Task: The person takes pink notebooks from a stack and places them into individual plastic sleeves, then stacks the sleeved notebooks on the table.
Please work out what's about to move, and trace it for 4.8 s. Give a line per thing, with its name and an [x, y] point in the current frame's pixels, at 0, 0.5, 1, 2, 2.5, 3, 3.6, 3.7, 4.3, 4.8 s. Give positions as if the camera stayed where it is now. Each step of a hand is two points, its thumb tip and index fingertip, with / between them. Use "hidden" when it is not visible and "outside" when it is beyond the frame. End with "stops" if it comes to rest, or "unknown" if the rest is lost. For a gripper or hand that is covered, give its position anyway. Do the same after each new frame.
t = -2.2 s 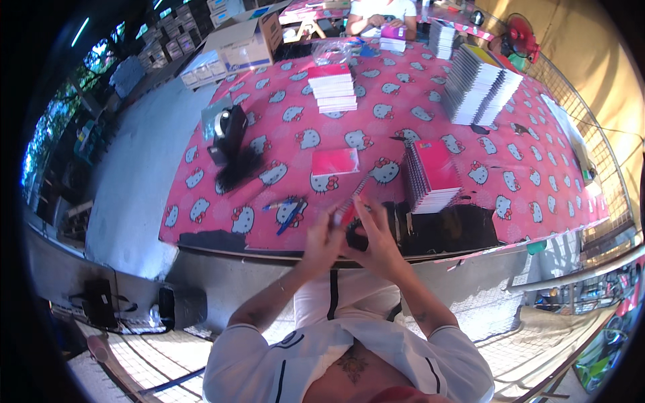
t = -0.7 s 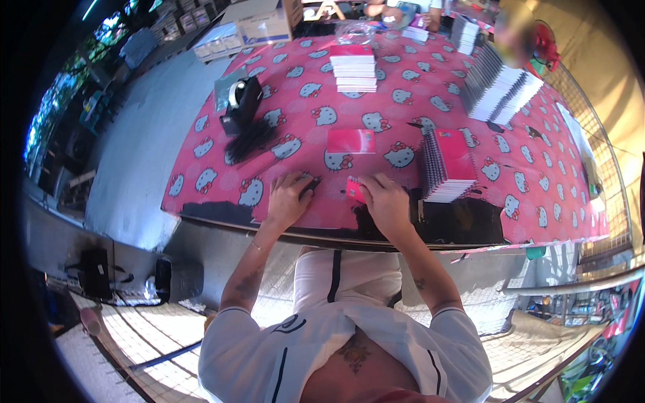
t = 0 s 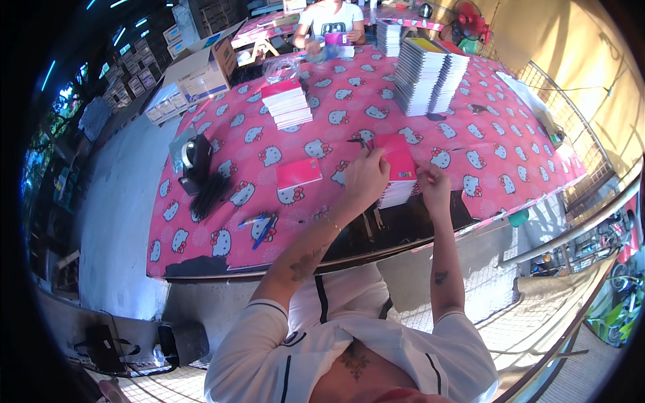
pink spiral notebook: [298, 173] [298, 173] [298, 173] [339, 234] [329, 217] [336, 219] [328, 219] stops
thin black spiral coil: hidden hidden hidden hidden hidden hidden [293, 216] [293, 217] [294, 210] [305, 210]
left hand: [385, 159]/[382, 152] [388, 161]/[369, 146] [375, 161]/[362, 146] [331, 252]/[330, 232] [314, 224]/[313, 202] [292, 213]/[287, 196] [293, 219]/[293, 213] [294, 220]/[293, 214] [290, 209]/[289, 207] [304, 215]/[305, 202]
right hand: [420, 171]/[419, 163] [420, 156]/[420, 148] [427, 147]/[419, 140] [352, 239]/[349, 228] [338, 217]/[345, 197] [344, 220]/[345, 214] [338, 220]/[335, 212] stops

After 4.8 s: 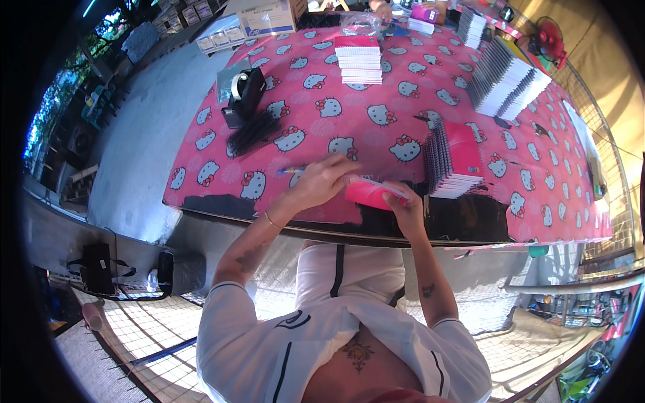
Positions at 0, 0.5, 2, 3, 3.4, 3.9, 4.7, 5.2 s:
blue-handled pliers: [290, 171] [290, 171] [290, 171] [290, 171] [290, 171] [290, 171] [332, 207] [340, 209]
thin black spiral coil: [355, 174] [359, 175] [376, 186] hidden hidden hidden hidden hidden
left hand: [352, 180]/[357, 167] [352, 182]/[354, 169] [369, 212]/[361, 171] [379, 217]/[368, 177] [384, 232]/[381, 192] [380, 209]/[376, 180] [329, 195]/[341, 196] [334, 197]/[349, 201]
right hand: [384, 195]/[384, 184] [384, 196]/[385, 185] [383, 200]/[384, 189] [376, 206]/[374, 192] [376, 208]/[374, 193] [372, 208]/[384, 175] [363, 188]/[364, 176] [364, 185]/[365, 176]

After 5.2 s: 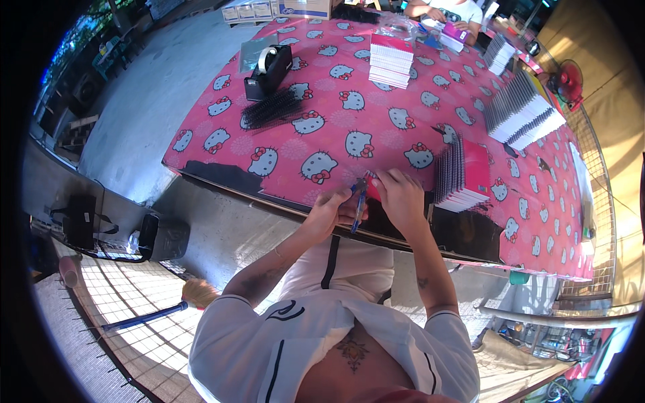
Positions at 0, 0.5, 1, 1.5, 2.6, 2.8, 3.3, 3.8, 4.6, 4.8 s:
pink spiral notebook: [377, 190] [386, 197] [428, 189] [395, 195] [474, 170] stops
blue-handled pliers: [359, 200] [331, 175] [343, 154] [370, 200] [333, 165] [335, 163] [324, 165] stops
tall stack of unbound pink notebooks: [391, 61] [391, 61] [391, 61] [391, 61] [391, 61] [391, 61] [391, 61] [386, 62] [377, 95] [375, 96]
left hand: [346, 189]/[359, 195] [330, 182]/[334, 167] [338, 154]/[340, 146] [362, 184]/[368, 197] [332, 173]/[333, 161] [334, 170]/[334, 156] [362, 61]/[358, 70] [360, 55]/[371, 64] [355, 69]/[354, 75] [349, 69]/[348, 75]
right hand: [377, 182]/[380, 174] [388, 191]/[392, 179] [443, 186]/[448, 170] [400, 199]/[403, 189] [487, 164]/[492, 163] [487, 167]/[496, 163] [395, 98]/[413, 95] [392, 90]/[402, 77] [377, 106]/[397, 89] [378, 106]/[393, 89]

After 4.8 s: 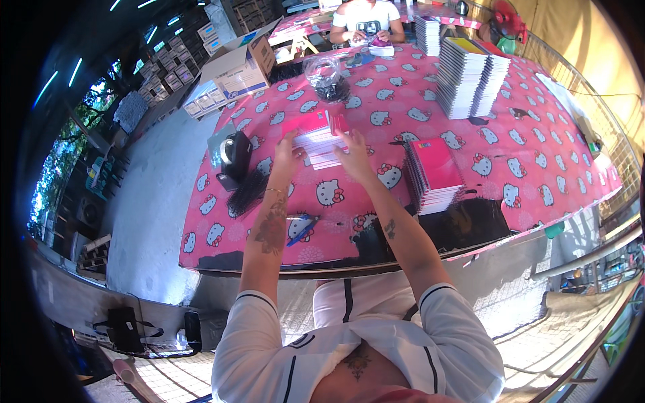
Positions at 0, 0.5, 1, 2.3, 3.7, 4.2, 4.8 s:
small batch of unbound pink notebooks: [306, 126] [301, 128] [294, 127] [337, 185] [327, 193] stops
pink notebook: hidden hidden hidden [364, 255] [364, 224] [354, 225] [354, 226]
left hand: [295, 130]/[298, 135] [291, 131]/[291, 135] [285, 135]/[282, 132] [325, 183]/[319, 179] [319, 209]/[320, 201] [268, 192]/[266, 187] [317, 226]/[316, 218]
right hand: [333, 150]/[339, 128] [333, 152]/[332, 131] [337, 141]/[348, 120] [368, 272]/[358, 257] [373, 230]/[376, 211] [361, 226]/[358, 213] [362, 228]/[358, 220]

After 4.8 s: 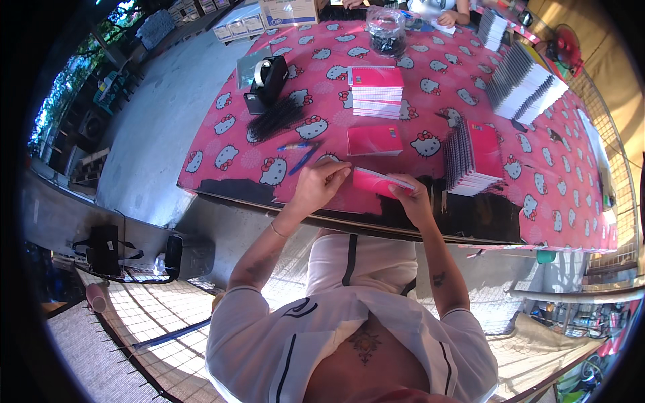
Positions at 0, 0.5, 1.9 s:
thin black spiral coil: [341, 167] [349, 167] [382, 171]
left hand: [346, 173]/[348, 164] [350, 174]/[352, 162] [380, 211]/[373, 171]

